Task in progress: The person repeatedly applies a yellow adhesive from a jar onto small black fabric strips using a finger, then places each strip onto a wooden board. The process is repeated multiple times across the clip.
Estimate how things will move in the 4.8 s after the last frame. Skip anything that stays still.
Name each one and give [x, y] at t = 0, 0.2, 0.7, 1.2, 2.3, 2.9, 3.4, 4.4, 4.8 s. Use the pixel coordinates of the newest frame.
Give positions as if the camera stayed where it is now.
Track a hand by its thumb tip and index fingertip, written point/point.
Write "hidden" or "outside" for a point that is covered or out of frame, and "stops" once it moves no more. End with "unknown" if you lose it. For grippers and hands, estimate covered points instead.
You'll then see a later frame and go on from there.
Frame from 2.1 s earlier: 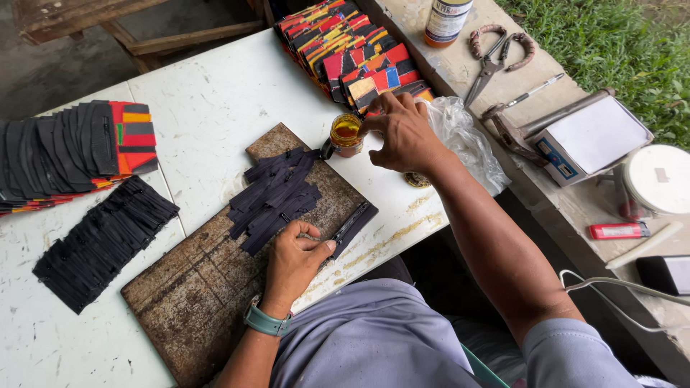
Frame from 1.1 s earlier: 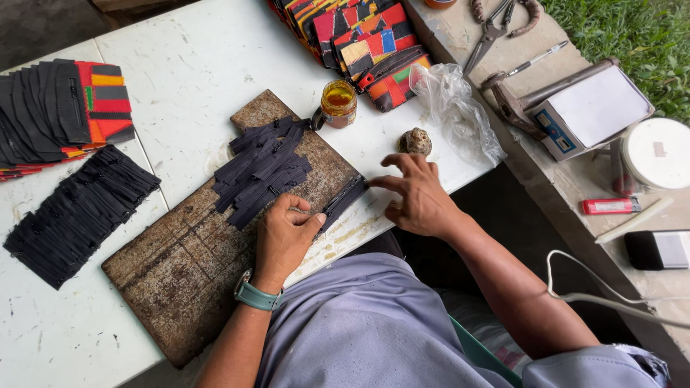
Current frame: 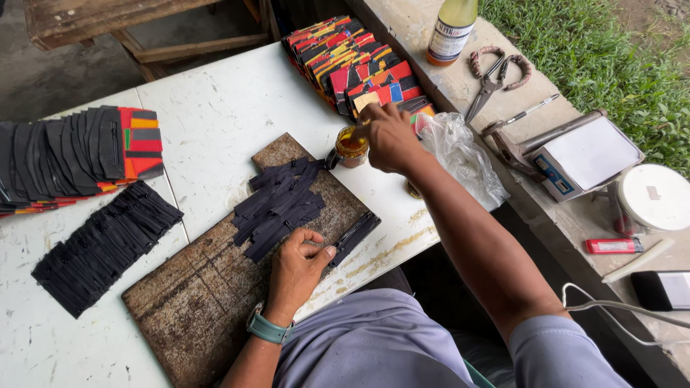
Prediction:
black fabric zipper strip: [354, 238] [353, 239] [350, 237] [350, 238] [346, 237] [195, 230] [121, 247] hidden hidden
left hand: [333, 248]/[321, 241] [333, 251]/[320, 242] [331, 249]/[317, 240] [331, 249]/[316, 240] [325, 251]/[311, 242] [163, 245]/[147, 238] [88, 247]/[69, 238] [97, 211]/[96, 197] [92, 210]/[72, 179]
right hand: [379, 146]/[350, 143] [389, 155]/[359, 145] [390, 287]/[377, 214] [378, 304]/[355, 238] [375, 265]/[358, 229] [392, 237]/[391, 204] [386, 231]/[388, 198] stops

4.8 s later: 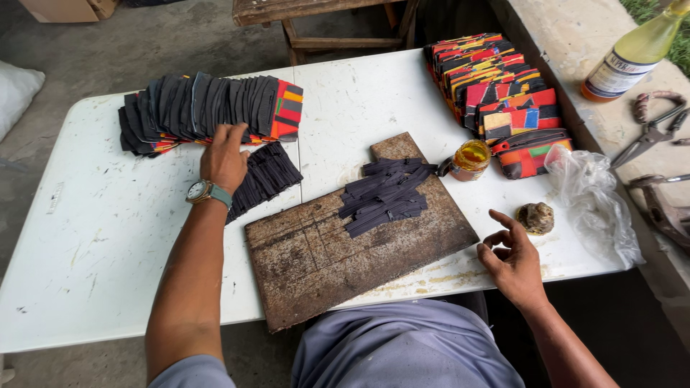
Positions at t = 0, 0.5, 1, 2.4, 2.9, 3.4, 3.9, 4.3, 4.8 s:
left hand: [246, 153]/[243, 126] [387, 172]/[386, 168] [397, 174]/[392, 185] [456, 233]/[452, 226] [456, 236]/[451, 225] [465, 231]/[466, 215] [455, 234]/[448, 220] stops
right hand: [479, 248]/[491, 214] [502, 180]/[490, 153] [490, 164]/[465, 156] [515, 253]/[499, 220] [521, 252]/[500, 218] [531, 246]/[518, 210] [508, 254]/[490, 223] [493, 259]/[471, 226] [501, 267]/[478, 233]

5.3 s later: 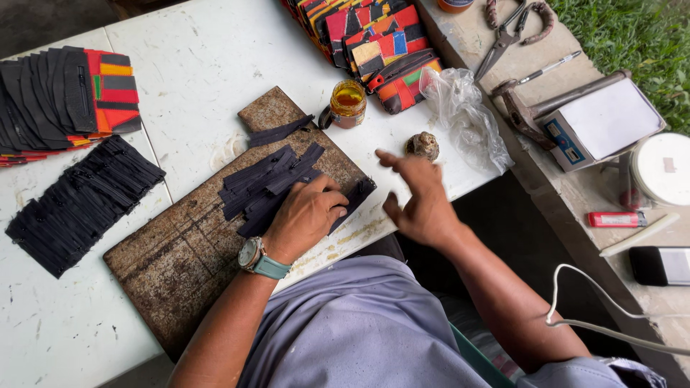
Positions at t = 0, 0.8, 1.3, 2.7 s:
left hand: [346, 213]/[346, 202] [343, 213]/[353, 195] [339, 222]/[353, 193] [347, 196]/[346, 196]
right hand: [392, 201]/[379, 154] [380, 105]/[346, 101] [404, 218]/[383, 146] [364, 269]/[336, 225]

